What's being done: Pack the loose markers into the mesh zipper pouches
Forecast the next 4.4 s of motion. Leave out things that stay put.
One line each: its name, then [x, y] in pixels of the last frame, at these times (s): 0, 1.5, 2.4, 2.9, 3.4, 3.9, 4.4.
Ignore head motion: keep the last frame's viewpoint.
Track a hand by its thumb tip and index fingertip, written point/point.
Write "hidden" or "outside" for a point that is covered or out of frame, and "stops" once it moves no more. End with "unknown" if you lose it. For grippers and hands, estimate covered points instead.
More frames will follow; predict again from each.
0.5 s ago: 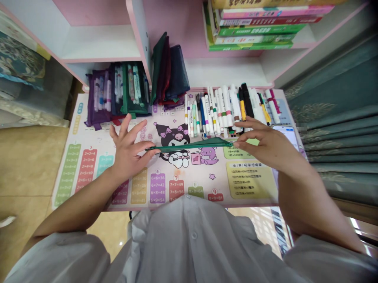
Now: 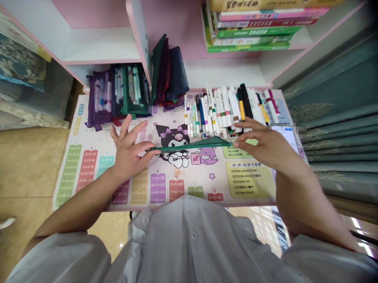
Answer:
green mesh zipper pouch: [192, 145] [169, 155] stops
white marker with pink tip: hidden hidden [184, 104] [184, 106] [172, 131] [169, 148] [166, 162]
left hand: [159, 150]/[153, 149] [174, 160]/[166, 161] [160, 145]/[157, 155] stops
right hand: [233, 142]/[236, 147] [170, 153]/[181, 163] [181, 114]/[186, 110] [184, 117]/[187, 110] [176, 147]/[179, 154] [164, 158]/[166, 153] [186, 121]/[188, 122]

